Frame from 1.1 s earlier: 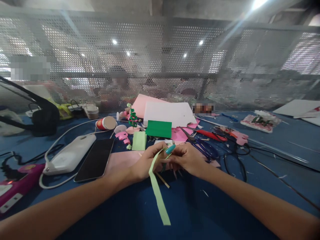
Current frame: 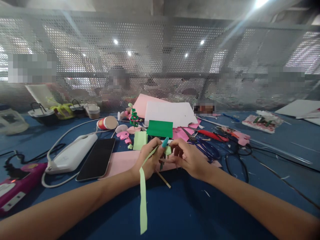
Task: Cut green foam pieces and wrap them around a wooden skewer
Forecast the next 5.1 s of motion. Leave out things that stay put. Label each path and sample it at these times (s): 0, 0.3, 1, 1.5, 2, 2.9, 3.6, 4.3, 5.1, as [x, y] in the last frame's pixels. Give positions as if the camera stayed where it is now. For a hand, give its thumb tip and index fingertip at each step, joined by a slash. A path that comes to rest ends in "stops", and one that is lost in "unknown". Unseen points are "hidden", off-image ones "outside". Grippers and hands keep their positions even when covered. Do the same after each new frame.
light green strip: [143, 180] [146, 182] [144, 173] [144, 153] [150, 144] [153, 136] [173, 141] [166, 140] [159, 147]
left hand: [166, 145]/[162, 152] [167, 147]/[162, 155] [166, 145]/[163, 155] [172, 151]/[170, 157] [170, 148]/[167, 160] [167, 149]/[165, 159] [174, 155]/[168, 157] [169, 145]/[162, 150] [170, 149]/[163, 154]
right hand: [168, 157]/[169, 152] [170, 157]/[171, 154] [167, 154]/[170, 158] [170, 155]/[177, 159] [167, 156]/[175, 161] [167, 157]/[169, 162] [167, 157]/[167, 159] [165, 155]/[169, 161] [165, 164]/[164, 162]

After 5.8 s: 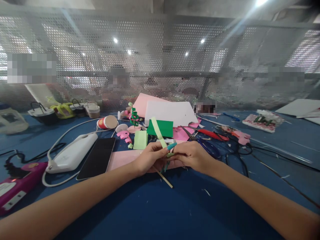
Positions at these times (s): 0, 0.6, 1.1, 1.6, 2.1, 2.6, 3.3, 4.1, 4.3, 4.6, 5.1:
light green strip: [161, 137] [162, 139] [161, 140] [174, 147] [168, 141] [161, 141] [161, 140] [160, 141] [160, 141] [159, 142] [158, 144]
left hand: [171, 150]/[172, 153] [172, 148]/[166, 153] [170, 145]/[167, 154] [176, 156]/[169, 155] [173, 152]/[165, 152] [171, 149]/[168, 151] [172, 147]/[168, 151] [170, 146]/[168, 153] [171, 147]/[169, 152] [169, 146]/[167, 154] [168, 147]/[166, 155]
right hand: [170, 155]/[175, 160] [168, 165]/[174, 161] [166, 156]/[174, 162] [171, 155]/[179, 159] [166, 163]/[169, 163] [167, 158]/[173, 156] [172, 154]/[175, 156] [171, 156]/[175, 154] [172, 154]/[174, 155] [169, 157]/[174, 157] [168, 157]/[173, 156]

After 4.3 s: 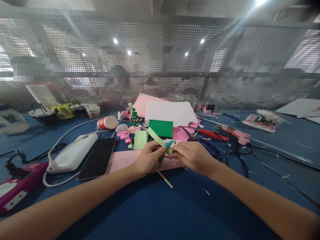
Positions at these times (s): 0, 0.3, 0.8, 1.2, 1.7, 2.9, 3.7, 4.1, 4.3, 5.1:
light green strip: [160, 141] [158, 142] [158, 144] [158, 144] [164, 154] [164, 145] [172, 148] [172, 152] [169, 151] [168, 149]
left hand: [171, 147]/[168, 152] [169, 146]/[166, 154] [168, 147]/[166, 155] [168, 147]/[165, 155] [171, 154]/[165, 166] [171, 147]/[167, 153] [176, 156]/[171, 157] [176, 159]/[172, 162] [175, 155]/[173, 156] [168, 145]/[168, 152]
right hand: [172, 154]/[174, 155] [169, 157]/[174, 157] [168, 157]/[173, 156] [168, 158]/[173, 159] [166, 171]/[170, 175] [166, 158]/[177, 160] [168, 156]/[176, 163] [165, 164]/[175, 168] [165, 170]/[167, 168] [167, 153]/[171, 159]

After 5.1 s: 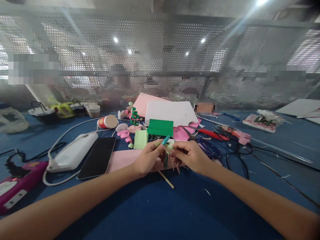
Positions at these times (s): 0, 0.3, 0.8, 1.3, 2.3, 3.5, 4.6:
left hand: [169, 144]/[169, 151] [168, 145]/[168, 151] [171, 149]/[168, 153] [178, 156]/[172, 159] [168, 146]/[168, 156] [176, 153]/[170, 154] [170, 158]/[179, 143]
right hand: [168, 153]/[172, 158] [169, 151]/[172, 158] [171, 154]/[173, 159] [175, 160]/[179, 158] [167, 154]/[170, 157] [167, 158]/[167, 162] [173, 153]/[174, 161]

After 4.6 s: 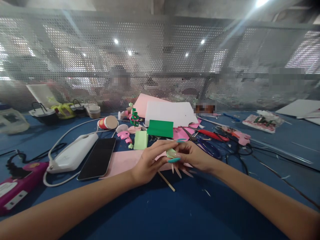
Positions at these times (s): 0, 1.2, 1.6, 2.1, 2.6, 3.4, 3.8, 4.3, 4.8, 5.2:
light green strip: [171, 153] [170, 151] [170, 148] [170, 148] [170, 150] [166, 140] [170, 149] stops
left hand: [170, 159]/[180, 144] [172, 154]/[179, 146] [174, 157]/[170, 131] [172, 154]/[169, 135] [172, 156]/[174, 136] [165, 147]/[166, 136] [173, 156]/[174, 146] [173, 155]/[173, 145] [172, 153]/[172, 134] [174, 154]/[173, 139]
right hand: [173, 154]/[174, 162] [171, 148]/[168, 154] [172, 145]/[174, 153] [171, 146]/[178, 155] [170, 149]/[177, 159] [183, 133]/[177, 147] [172, 148]/[171, 151] [170, 148]/[170, 150] [173, 143]/[171, 149] [170, 148]/[169, 147]

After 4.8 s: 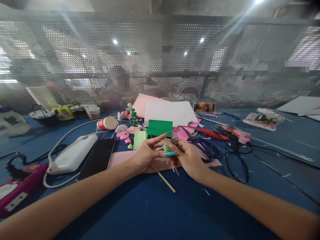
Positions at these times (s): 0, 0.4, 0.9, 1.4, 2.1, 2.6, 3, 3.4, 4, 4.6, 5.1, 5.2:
light green strip: [166, 147] [168, 148] [168, 147] [168, 146] [162, 141] [160, 141] [158, 139] [160, 140] [157, 139] [159, 139] stops
left hand: [169, 154]/[169, 134] [170, 155]/[170, 139] [170, 153]/[169, 139] [169, 152]/[167, 135] [163, 146]/[162, 136] [160, 143]/[159, 133] [158, 139]/[158, 130] [158, 140]/[161, 133] [157, 139]/[159, 132] [158, 139]/[160, 133] stops
right hand: [169, 143]/[168, 150] [166, 149]/[166, 147] [169, 144]/[167, 148] [170, 143]/[168, 149] [169, 148]/[166, 146] [170, 150]/[171, 139] [167, 155]/[166, 141] [169, 147]/[166, 143] [171, 149]/[169, 139] [168, 146]/[166, 141] [169, 144]/[167, 140] [169, 143]/[168, 140]

